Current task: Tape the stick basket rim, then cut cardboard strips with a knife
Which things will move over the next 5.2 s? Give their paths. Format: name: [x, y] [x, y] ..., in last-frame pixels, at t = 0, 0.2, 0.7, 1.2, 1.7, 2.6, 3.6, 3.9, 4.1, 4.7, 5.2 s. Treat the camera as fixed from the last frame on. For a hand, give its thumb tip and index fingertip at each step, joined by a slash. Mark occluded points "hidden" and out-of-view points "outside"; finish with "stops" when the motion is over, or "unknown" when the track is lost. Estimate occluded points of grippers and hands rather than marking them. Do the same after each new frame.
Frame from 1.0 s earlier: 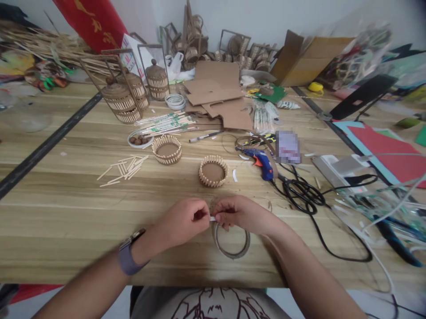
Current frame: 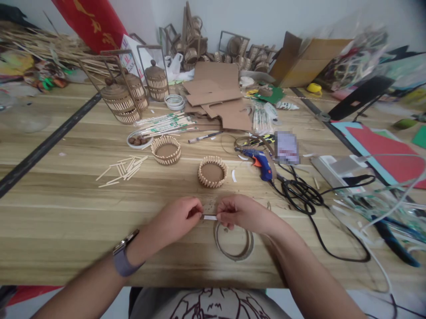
thin roll of white double-sided tape: [234, 239] [234, 240] [234, 242] [233, 240] [233, 240] [229, 237] [231, 233] [225, 234] [231, 231] [236, 240] [236, 240]
narrow brown cardboard strip: [210, 217] [210, 217] [210, 217] [211, 217] [210, 217] [212, 215] [210, 219] [209, 222] [210, 222] [208, 228] [208, 228]
left hand: [197, 213]/[200, 218] [197, 216]/[201, 219] [197, 216]/[203, 221] [200, 215]/[204, 221] [201, 215]/[203, 221] [206, 217]/[207, 220] [204, 228]/[200, 235] unknown
right hand: [215, 220]/[222, 223] [217, 218]/[221, 223] [217, 217]/[220, 222] [218, 217]/[219, 223] [219, 217]/[220, 224] [216, 215]/[216, 221] [217, 218]/[211, 219] [213, 226]/[210, 228] [217, 223]/[214, 224] [218, 231]/[215, 231] [217, 230]/[218, 227]

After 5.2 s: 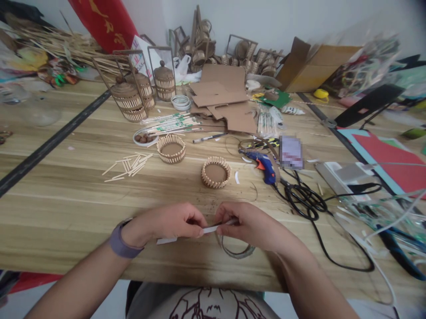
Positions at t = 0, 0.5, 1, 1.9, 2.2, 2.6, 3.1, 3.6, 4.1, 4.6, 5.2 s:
thin roll of white double-sided tape: [237, 241] [238, 242] [237, 241] [228, 240] [226, 238] [224, 233] hidden hidden hidden hidden [240, 230]
narrow brown cardboard strip: [210, 228] [210, 226] [210, 224] [207, 213] [208, 211] [209, 214] [211, 217] [214, 218] [215, 218] [216, 215] [216, 209]
left hand: [200, 234]/[204, 239] [200, 233]/[204, 236] [207, 231]/[206, 235] [203, 218]/[197, 220] [203, 215]/[198, 219] [206, 216]/[201, 220] [208, 219]/[204, 222] [210, 218]/[205, 223] [212, 219]/[206, 223] [211, 216]/[206, 220] [204, 210]/[202, 215]
right hand: [219, 230]/[220, 227] [219, 226]/[222, 227] [219, 224]/[222, 227] [216, 222]/[215, 224] [216, 220]/[214, 226] [217, 221]/[216, 231] [219, 224]/[219, 234] [221, 224]/[221, 234] [224, 223]/[222, 232] [232, 222]/[225, 231] [236, 231]/[235, 243]

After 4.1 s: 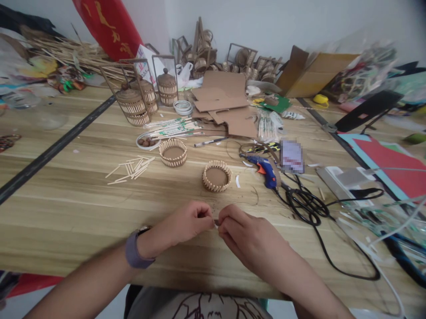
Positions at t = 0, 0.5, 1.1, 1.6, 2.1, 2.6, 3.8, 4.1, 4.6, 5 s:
thin roll of white double-sided tape: hidden hidden [241, 234] [245, 247] [246, 245] [244, 245] [246, 244] [250, 239] stops
left hand: [212, 223]/[206, 226] [212, 220]/[207, 224] [205, 213]/[203, 219] [199, 226]/[205, 228] [200, 224]/[205, 229] unknown
right hand: [224, 227]/[223, 236] [233, 226]/[226, 236] [237, 234]/[236, 247] [224, 223]/[222, 226] [221, 221]/[222, 229] [220, 221]/[221, 229] [224, 219]/[230, 235] [228, 218]/[236, 228] [229, 220]/[234, 225] [229, 220]/[231, 223]

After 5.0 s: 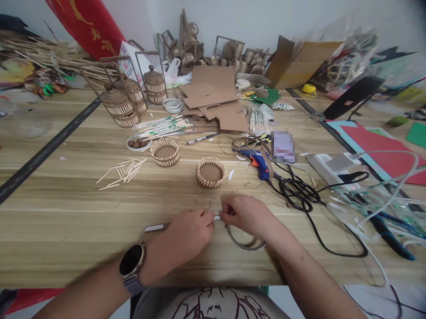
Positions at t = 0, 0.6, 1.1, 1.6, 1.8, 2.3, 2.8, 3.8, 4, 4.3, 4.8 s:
thin roll of white double-sided tape: [246, 231] [239, 230] [230, 231] [226, 230] [227, 222] [222, 205] [230, 195] [226, 205] [235, 201] [245, 229] [239, 222]
narrow brown cardboard strip: [215, 217] [215, 217] [209, 216] [208, 211] [206, 208] [192, 192] [206, 226] [156, 253] [156, 253] [160, 249] [200, 201]
left hand: [204, 225]/[203, 233] [210, 220]/[209, 223] [206, 222]/[204, 230] [202, 217]/[196, 224] [200, 213]/[198, 220] [186, 193]/[184, 201] [199, 222]/[205, 229] [204, 209]/[204, 215] [194, 196]/[198, 189] [189, 204]/[192, 207] [193, 201]/[193, 207]
right hand: [226, 214]/[228, 217] [220, 214]/[227, 221] [216, 215]/[216, 223] [216, 215]/[210, 212] [216, 218]/[213, 219] [225, 213]/[220, 209] [239, 192]/[230, 191] [223, 203]/[219, 206] [232, 197]/[232, 203] [231, 208]/[235, 212] [224, 208]/[229, 210]

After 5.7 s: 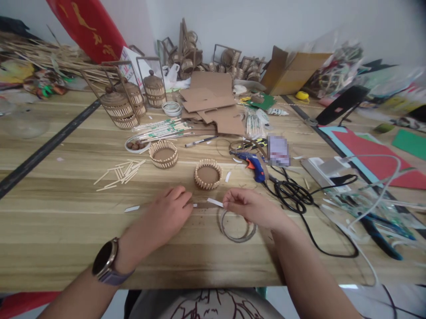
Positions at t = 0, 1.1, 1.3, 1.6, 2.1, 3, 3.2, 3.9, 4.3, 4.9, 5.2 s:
thin roll of white double-sided tape: [238, 223] [244, 219] [244, 219] [244, 220] [243, 220] [239, 222] [227, 221] [215, 219] [219, 214] [220, 214] [215, 206]
narrow brown cardboard strip: [193, 206] [173, 208] [173, 207] [173, 208] [173, 208] [168, 205] [157, 215] [154, 213] [153, 207] [154, 206] [151, 205]
left hand: [188, 209]/[189, 213] [206, 216]/[213, 209] [206, 217]/[213, 207] [207, 217]/[212, 211] [206, 218]/[213, 209] [206, 211]/[206, 214] [207, 207]/[207, 204] [196, 214]/[200, 221] [195, 213]/[197, 221] [193, 213]/[196, 221] [191, 205]/[194, 216]
right hand: [222, 208]/[225, 209] [226, 205]/[229, 208] [226, 204]/[229, 208] [225, 204]/[226, 209] [226, 204]/[224, 208] [222, 205]/[222, 210] [215, 207]/[215, 211] [209, 213]/[208, 223] [208, 220]/[200, 211] [212, 222]/[200, 207] [210, 221]/[198, 211]

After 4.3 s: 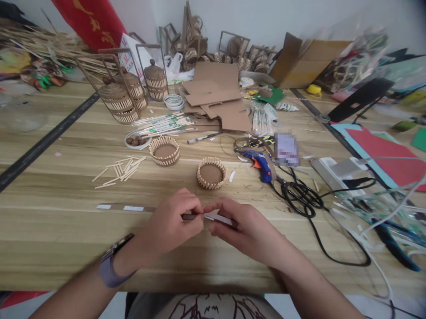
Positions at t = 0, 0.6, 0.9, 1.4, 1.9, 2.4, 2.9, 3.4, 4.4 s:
thin roll of white double-sided tape: [223, 220] [224, 219] [219, 212] [229, 210] [252, 165] [242, 166] stops
narrow brown cardboard strip: [152, 209] [153, 208] [149, 208] [109, 204] [142, 215] [143, 217] [155, 210] [231, 181] [192, 197]
left hand: [197, 216]/[198, 224] [194, 216]/[197, 225] [193, 208]/[195, 220] [166, 184]/[167, 193] [193, 198]/[202, 197] [192, 199]/[203, 193] [200, 205]/[210, 189] [185, 192]/[192, 186] [215, 214]/[206, 221]
right hand: [211, 224]/[201, 214] [215, 226]/[202, 209] [213, 225]/[200, 215] [220, 234]/[205, 230] [243, 175]/[235, 166] [240, 176]/[233, 169] [211, 201]/[213, 209] [248, 172]/[248, 178] [217, 200]/[214, 199]

